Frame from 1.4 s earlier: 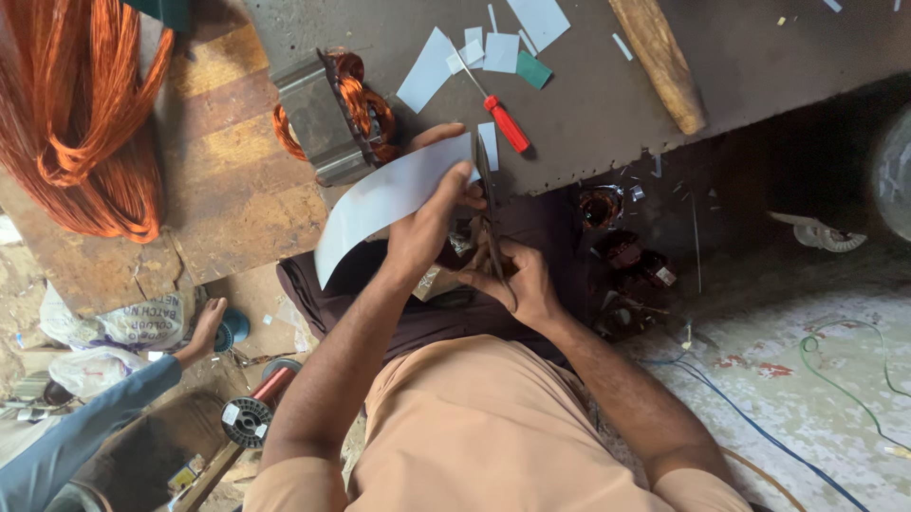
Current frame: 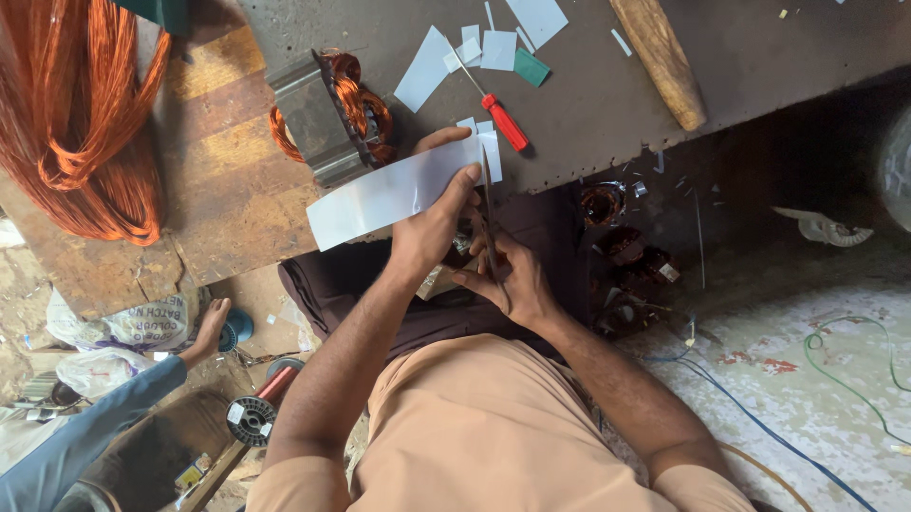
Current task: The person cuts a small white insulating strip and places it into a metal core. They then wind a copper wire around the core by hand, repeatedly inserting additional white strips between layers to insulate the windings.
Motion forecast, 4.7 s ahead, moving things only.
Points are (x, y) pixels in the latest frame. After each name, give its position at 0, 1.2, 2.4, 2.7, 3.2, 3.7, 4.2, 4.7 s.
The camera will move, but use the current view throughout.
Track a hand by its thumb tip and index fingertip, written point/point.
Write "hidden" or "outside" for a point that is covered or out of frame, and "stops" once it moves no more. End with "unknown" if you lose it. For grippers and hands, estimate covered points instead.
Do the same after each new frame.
long white insulating strip: (394, 192) (386, 194) (389, 188) (404, 184) (414, 183) (409, 178) (425, 176) (433, 172)
left hand: (475, 169)/(464, 135) (465, 170)/(458, 134) (453, 164)/(455, 123) (474, 167)/(463, 131) (471, 169)/(462, 135) (467, 164)/(461, 131) (474, 168)/(465, 133) (474, 169)/(465, 133)

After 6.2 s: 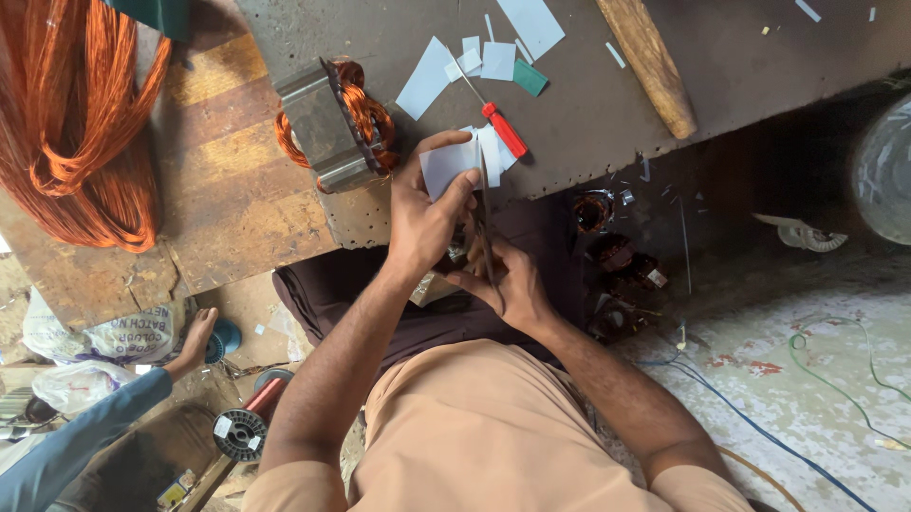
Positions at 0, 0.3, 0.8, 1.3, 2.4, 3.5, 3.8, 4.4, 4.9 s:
long white insulating strip: (448, 168) (445, 161) (457, 165) (453, 162) (460, 162) (473, 168) (473, 168) (470, 168) (450, 286)
large metal scissors: (484, 213) (486, 208) (485, 214) (488, 211) (485, 210) (485, 217) (485, 215) (485, 206) (581, 137)
left hand: (476, 175)/(464, 139) (456, 169)/(456, 129) (476, 172)/(467, 139) (453, 167)/(459, 129) (463, 174)/(460, 133) (474, 176)/(468, 141) (474, 178)/(466, 141) (467, 176)/(461, 137) (437, 256)/(426, 238)
right hand: (453, 279)/(474, 264) (454, 281)/(473, 269) (449, 282)/(468, 255) (456, 282)/(471, 261) (456, 284)/(472, 273) (451, 286)/(469, 256) (451, 285)/(469, 258) (457, 282)/(475, 271) (563, 204)/(599, 139)

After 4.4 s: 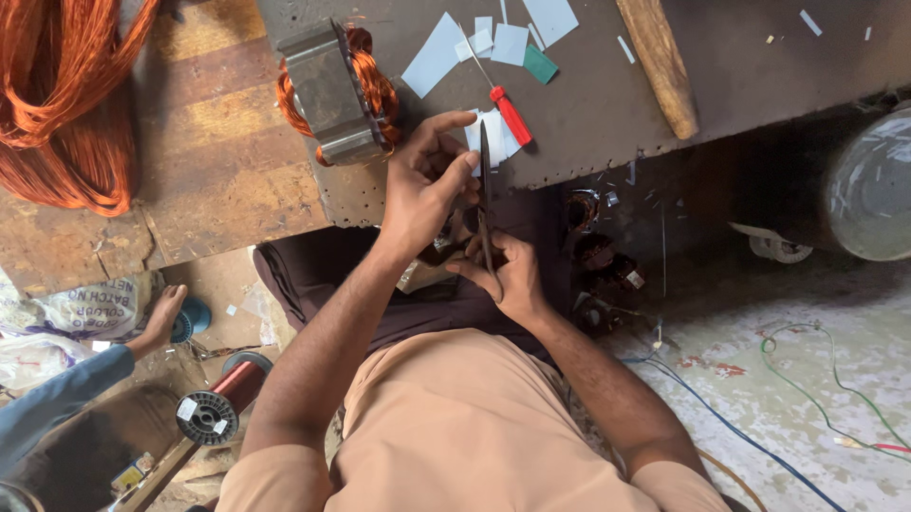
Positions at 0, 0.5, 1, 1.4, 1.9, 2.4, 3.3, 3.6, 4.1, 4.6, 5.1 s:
long white insulating strip: (477, 151) (452, 267) hidden hidden hidden hidden hidden hidden hidden hidden hidden
large metal scissors: (485, 193) (589, 128) (577, 98) stops
red-handled screwdriver: (498, 95) (498, 95) (498, 95) (501, 98) (516, 176) (460, 224) (404, 231) (375, 213) (373, 229) (371, 246) (368, 266)
metal stator core with copper windings: (333, 94) (333, 94) (333, 94) (335, 98) (337, 104) (340, 110) (321, 144) (319, 150) (320, 161) (289, 150) (340, 132)
left hand: (474, 158)/(470, 119) (441, 235)/(431, 216) (408, 224)/(370, 121) (410, 138)/(344, 122) (405, 134)/(376, 66) (372, 109)/(312, 32) (328, 137)/(278, 71) (313, 135)/(273, 59) (321, 141)/(307, 80) (279, 129)/(233, 66) (325, 110)/(277, 41)
right hand: (453, 268)/(471, 259) (566, 194)/(607, 131) (544, 187)/(551, 164) (495, 133)/(513, 111) (508, 211)/(528, 164) (444, 246)/(448, 215) (384, 245)/(381, 221) (335, 231)/(356, 204) (303, 313)/(351, 281) (301, 311)/(354, 305) (323, 363)/(379, 349)

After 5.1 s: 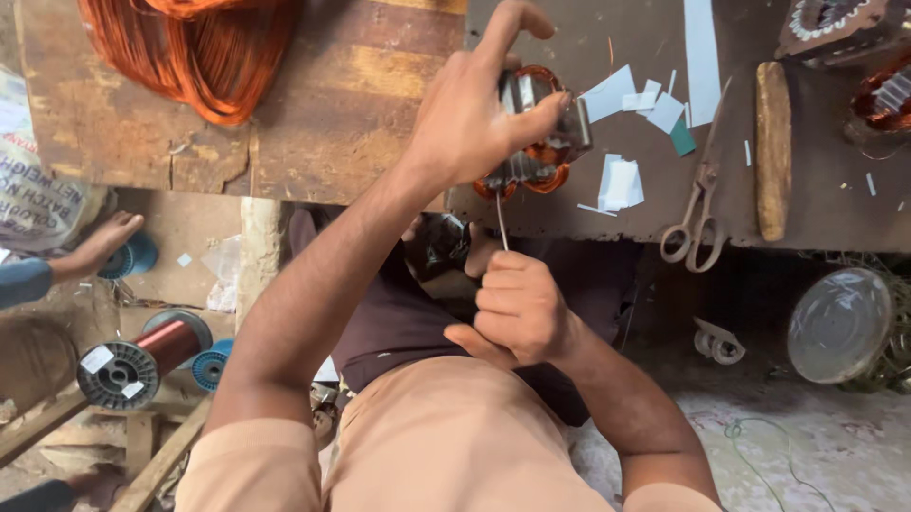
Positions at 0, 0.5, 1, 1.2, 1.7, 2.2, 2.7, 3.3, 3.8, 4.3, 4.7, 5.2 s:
red-handled screwdriver: (507, 252) (498, 242) (537, 243) (530, 243) (533, 238) (535, 233) (543, 233) (649, 111) (587, 63) stops
metal stator core with copper windings: (534, 128) (541, 125) (550, 133) (547, 141) (566, 155) (553, 151) (553, 146) (522, 165) stops
loop of copper wire: hidden hidden hidden hidden hidden hidden hidden hidden hidden hidden (144, 29) (517, 323)
left hand: (545, 106)/(536, 33) (559, 111)/(552, 30) (600, 123)/(601, 41) (603, 133)/(611, 49) (606, 171)/(628, 79) (610, 120)/(594, 51) (609, 133)/(615, 50) (547, 197)/(473, 118) outside outside (67, 197)/(100, 180) (456, 324)/(485, 319)
right hand: (446, 326)/(508, 329) (443, 313)/(504, 322) (476, 313)/(533, 319) (469, 305)/(521, 313) (452, 257)/(498, 270) (467, 287)/(509, 306) (476, 282)/(502, 293) (602, 133)/(627, 173) (591, 176)/(593, 166) (586, 173)/(598, 159) (628, 205)/(642, 182) (560, 327)/(544, 304)

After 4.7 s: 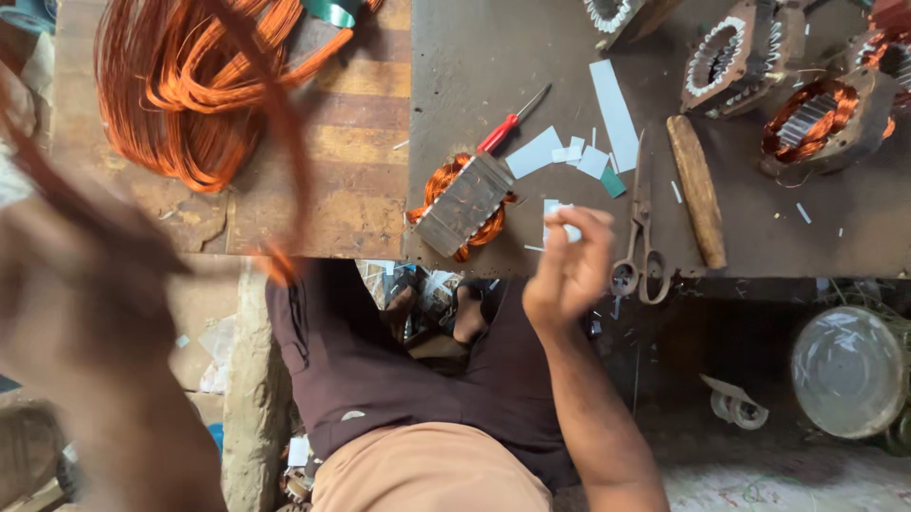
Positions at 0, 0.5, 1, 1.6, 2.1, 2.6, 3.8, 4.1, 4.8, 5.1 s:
loop of copper wire: (178, 114) (482, 338) (487, 339) (496, 355) (502, 315) (510, 319) (579, 350) (561, 326) (517, 240) (512, 240)
left hand: (107, 232)/(132, 222) (421, 327)/(452, 331) (429, 310)/(437, 324) (357, 319)/(366, 337) (397, 266)/(403, 300) (441, 271)/(447, 304) (458, 192)/(427, 166) (407, 196)/(411, 179) (431, 193)/(435, 190) (436, 192)/(428, 191)
right hand: (558, 221)/(566, 202) (527, 343)/(512, 326) (530, 372)/(528, 355) (641, 391)/(614, 387) (626, 346)/(605, 345) (529, 345)/(528, 333) (545, 347)/(554, 341) (522, 323)/(534, 318) (490, 245)/(499, 237) (489, 245)/(497, 237)

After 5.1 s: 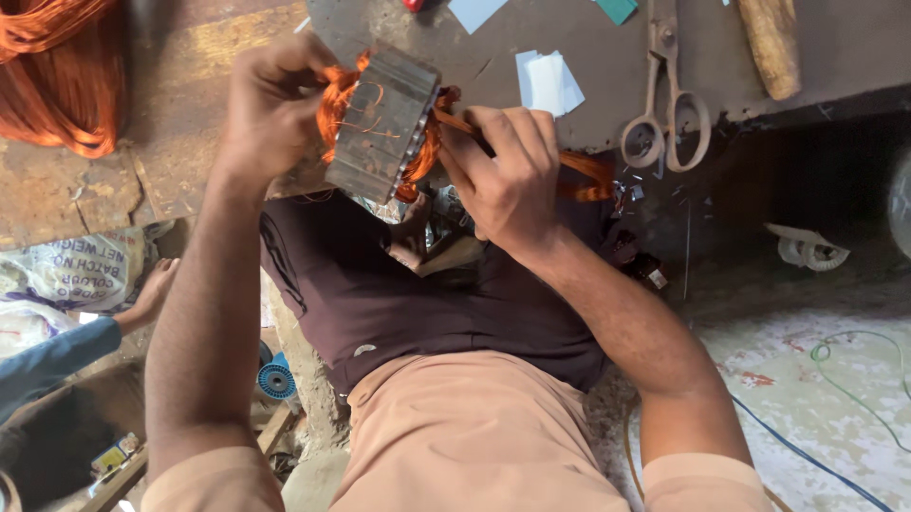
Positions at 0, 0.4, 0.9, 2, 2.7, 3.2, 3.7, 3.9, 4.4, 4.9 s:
loop of copper wire: (471, 134) (465, 127) (466, 129) (454, 129) (447, 139) (447, 139) (447, 139) (447, 139) (456, 124) (463, 123)
small white insulating piece: hidden hidden hidden hidden (591, 134) (509, 249) (488, 303) (469, 177) hidden hidden
left hand: (360, 86)/(347, 88) (365, 93)/(351, 86) (364, 97)/(357, 88) (360, 94)/(351, 82) (235, 128)/(175, 118) (498, 254)/(507, 229) (477, 307)/(470, 294) (252, 186)/(271, 193) (330, 101)/(316, 62) (371, 102)/(359, 92)
right hand: (444, 147)/(450, 133) (444, 143)/(452, 128) (446, 140)/(455, 130) (474, 164)/(471, 146) (589, 172)/(605, 148) (530, 251)/(533, 231) (494, 298)/(503, 289) (488, 191)/(497, 180) (451, 153)/(455, 142) (453, 146)/(456, 129)

